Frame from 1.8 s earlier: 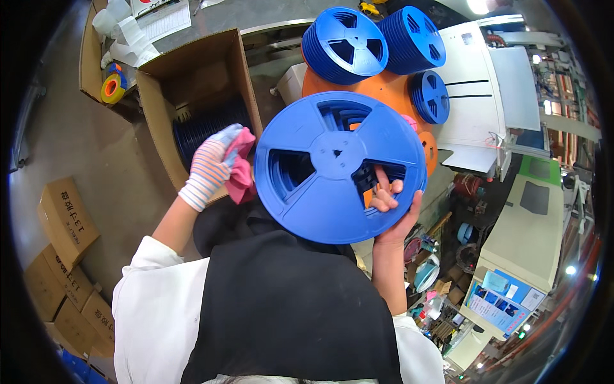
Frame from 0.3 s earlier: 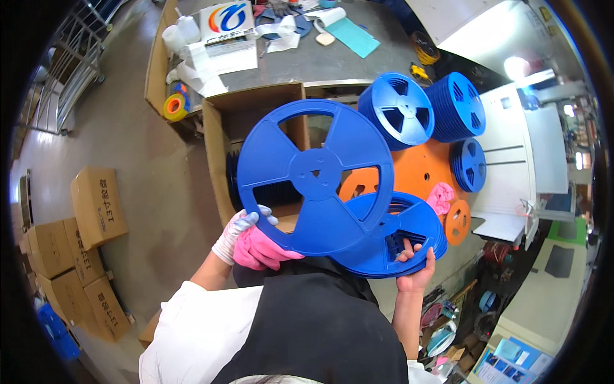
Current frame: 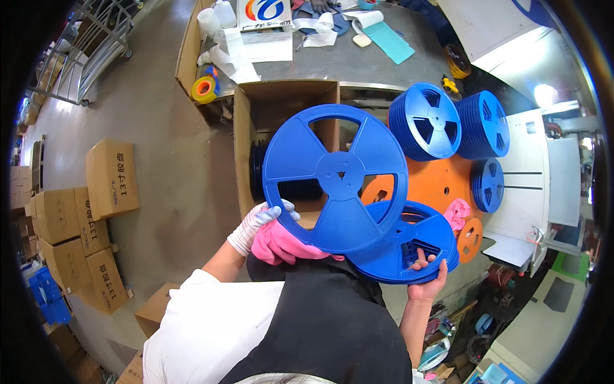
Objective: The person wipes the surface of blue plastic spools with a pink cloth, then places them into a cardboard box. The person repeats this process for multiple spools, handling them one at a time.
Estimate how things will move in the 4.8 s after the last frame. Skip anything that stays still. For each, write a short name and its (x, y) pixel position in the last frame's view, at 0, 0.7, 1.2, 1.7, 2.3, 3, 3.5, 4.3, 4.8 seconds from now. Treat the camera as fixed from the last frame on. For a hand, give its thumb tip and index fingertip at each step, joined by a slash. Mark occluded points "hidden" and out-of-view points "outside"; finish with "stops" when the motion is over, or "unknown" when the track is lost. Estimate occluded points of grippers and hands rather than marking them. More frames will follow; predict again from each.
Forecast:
pink cloth: (283, 245) (248, 221) (255, 207) (239, 241) (288, 252) (276, 228) (301, 245) (268, 221) (285, 175)
blue plastic spool: (340, 176) (248, 159) (249, 157) (305, 179) (312, 150) (302, 165) (287, 170) hidden hidden
blue plastic spool: (398, 238) (394, 229) (405, 236) (398, 226) (395, 229) (394, 229) (392, 227) (398, 225) (397, 215)
left hand: (279, 208)/(289, 206) (247, 191)/(242, 188) (251, 178)/(248, 177) (236, 202)/(244, 200) (327, 237)/(326, 222) (328, 227)/(325, 221) (326, 225)/(316, 210) (258, 201)/(259, 199) (256, 162)/(272, 152)
right hand: (445, 260)/(432, 256) (441, 258)/(428, 255) (446, 271)/(434, 266) (442, 257)/(430, 255) (442, 256)/(429, 254) (441, 256)/(430, 253) (441, 254)/(429, 250) (445, 268)/(432, 263) (456, 271)/(439, 271)

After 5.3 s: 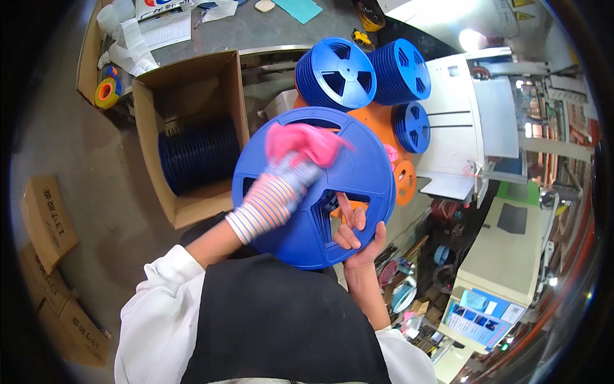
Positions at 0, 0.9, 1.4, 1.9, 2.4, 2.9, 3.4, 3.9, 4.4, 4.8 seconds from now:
pink cloth: (305, 144) (223, 228) (211, 235) (188, 203) (226, 170) (235, 172) (222, 190) (253, 163) (244, 166) (361, 131)
blue plastic spool: (315, 182) (282, 146) (252, 139) (181, 133) (217, 117) (234, 118) hidden hidden hidden hidden
blue plastic spool: hidden (345, 179) (336, 188) (337, 192) (342, 204) (345, 206) (350, 188) (345, 185) (335, 181) (316, 180)
left hand: (300, 191)/(317, 173) (221, 202)/(229, 194) (193, 196)/(205, 193) (180, 170)/(183, 166) (219, 143)/(220, 143) (235, 151)/(225, 142) (225, 175)/(219, 160) (253, 201)/(284, 193) (247, 201)/(270, 194) (351, 194)/(388, 164)
right hand: (386, 223)/(364, 228) (395, 194)/(374, 192) (391, 204)/(372, 202) (390, 210)/(375, 208) (391, 227)/(377, 224) (393, 233)/(379, 229) (411, 236)/(395, 237) (415, 240)/(393, 242) (415, 232)/(387, 225) (393, 234)/(362, 241)

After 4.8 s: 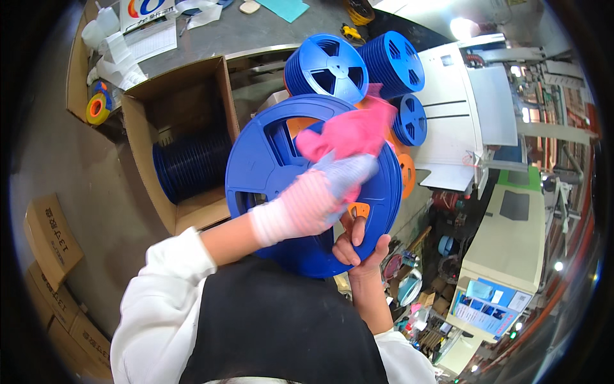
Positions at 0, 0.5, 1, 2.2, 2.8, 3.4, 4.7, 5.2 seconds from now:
pink cloth: (350, 132) (326, 124) (353, 149) (209, 255) (206, 251) (203, 173) (224, 159) (212, 182)
blue plastic spool: (309, 184) (304, 192) (293, 198) (252, 156) (248, 153) (184, 124) hidden hidden
blue plastic spool: hidden hidden hidden (353, 181) (340, 186) (341, 195) (344, 184) (343, 179)
left hand: (345, 197)/(380, 166) (368, 172)/(372, 146) (344, 184)/(376, 159) (197, 214)/(208, 211) (194, 212)/(206, 208) (190, 145)/(190, 148) (210, 157)/(210, 133) (262, 215)/(281, 185)
right hand: (390, 236)/(359, 244) (389, 233)/(358, 244) (386, 231)/(353, 243) (401, 203)/(379, 194) (397, 206)/(376, 201) (396, 213)/(376, 209) (422, 230)/(399, 237) (420, 218)/(398, 220)

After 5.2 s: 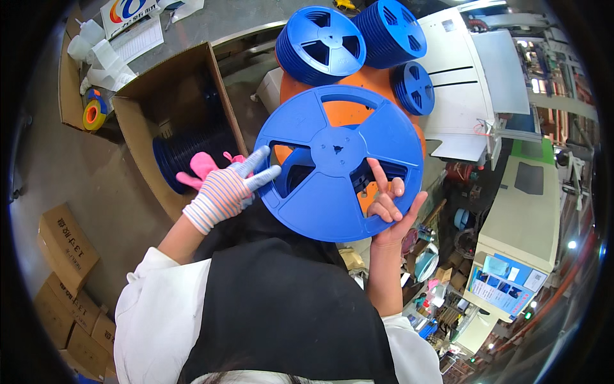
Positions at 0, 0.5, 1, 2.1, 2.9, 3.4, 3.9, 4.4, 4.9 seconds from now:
pink cloth: (202, 168) (229, 218) (216, 223) (214, 154) (206, 160) (190, 160) (232, 199) (229, 219) (221, 214)
blue plastic spool: (338, 151) (301, 132) (278, 129) (195, 109) hidden hidden hidden hidden hidden
blue plastic spool: hidden (379, 173) (358, 179) (347, 182) (338, 160) (334, 157) (318, 165) (279, 129) (204, 130)
blue plastic spool: hidden hidden hidden hidden hidden hidden (364, 165) (356, 167) (348, 165)
left hand: (256, 196)/(274, 163) (232, 181)/(243, 177) (215, 184)/(228, 179) (203, 128)/(204, 130) (202, 151)/(195, 132) (225, 165)/(234, 137) (251, 187)/(257, 173) (229, 187)/(239, 183) (201, 182)/(204, 179)
right hand: (427, 190)/(402, 193) (405, 180)/(386, 181) (404, 180)/(384, 185) (386, 200)/(369, 200) (418, 201)/(396, 206) (417, 197)/(393, 200) (430, 187)/(396, 180) (417, 188)/(390, 191) (416, 186)/(386, 188)

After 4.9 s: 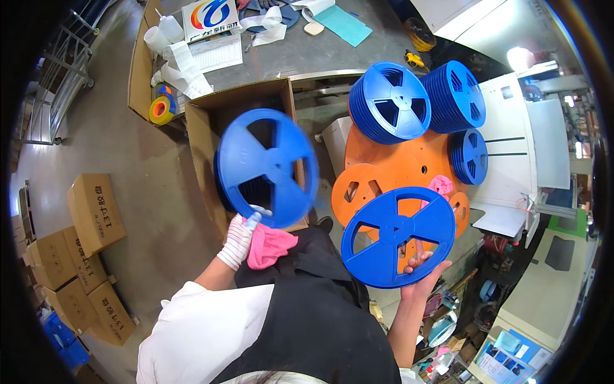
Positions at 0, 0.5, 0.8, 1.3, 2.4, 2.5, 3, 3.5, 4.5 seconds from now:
pink cloth: (270, 246) (273, 190) (275, 188) (267, 191) (336, 228) (338, 237) (324, 222) (282, 202) (261, 267)
blue plastic spool: (273, 166) (256, 137) (272, 141) hidden hidden hidden hidden hidden hidden
blue plastic spool: (397, 229) (398, 236) (403, 236) (395, 218) (360, 241) (359, 242) (352, 242) (349, 229) (349, 217)
left hand: (259, 213)/(262, 210) (263, 167)/(261, 166) (272, 171)/(262, 163) (253, 177)/(254, 169) (349, 242)/(346, 247) (351, 250)/(349, 253) (323, 258)/(339, 238) (266, 188)/(281, 166) (273, 237)/(285, 237)
right hand: (452, 260)/(426, 257) (448, 265)/(423, 266) (452, 272)/(426, 270) (454, 268)/(430, 276) (424, 274)/(399, 290) (424, 274)/(399, 290) (422, 273)/(395, 289) (430, 271)/(399, 287) (427, 249)/(427, 229)

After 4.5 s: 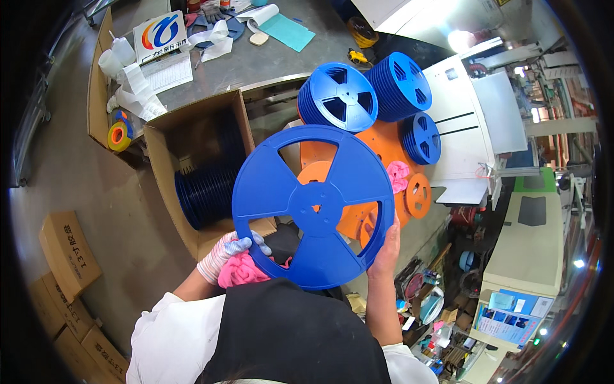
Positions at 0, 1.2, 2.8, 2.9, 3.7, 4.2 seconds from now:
pink cloth: (243, 272) (228, 277) (176, 267) (176, 267) (201, 227) (239, 202)
blue plastic spool: (316, 208) (285, 198) (219, 185) (219, 185) (192, 165) (216, 155)
left hand: (248, 240)/(259, 239) (226, 242)/(238, 240) (172, 231)/(182, 225) (171, 232)/(182, 225) (187, 198)/(188, 195) (223, 183)/(224, 180)
right hand: (395, 224)/(391, 208) (374, 212)/(367, 200) (341, 235)/(339, 231) (341, 234)/(338, 230) (343, 217)/(340, 215) (353, 215)/(349, 216)

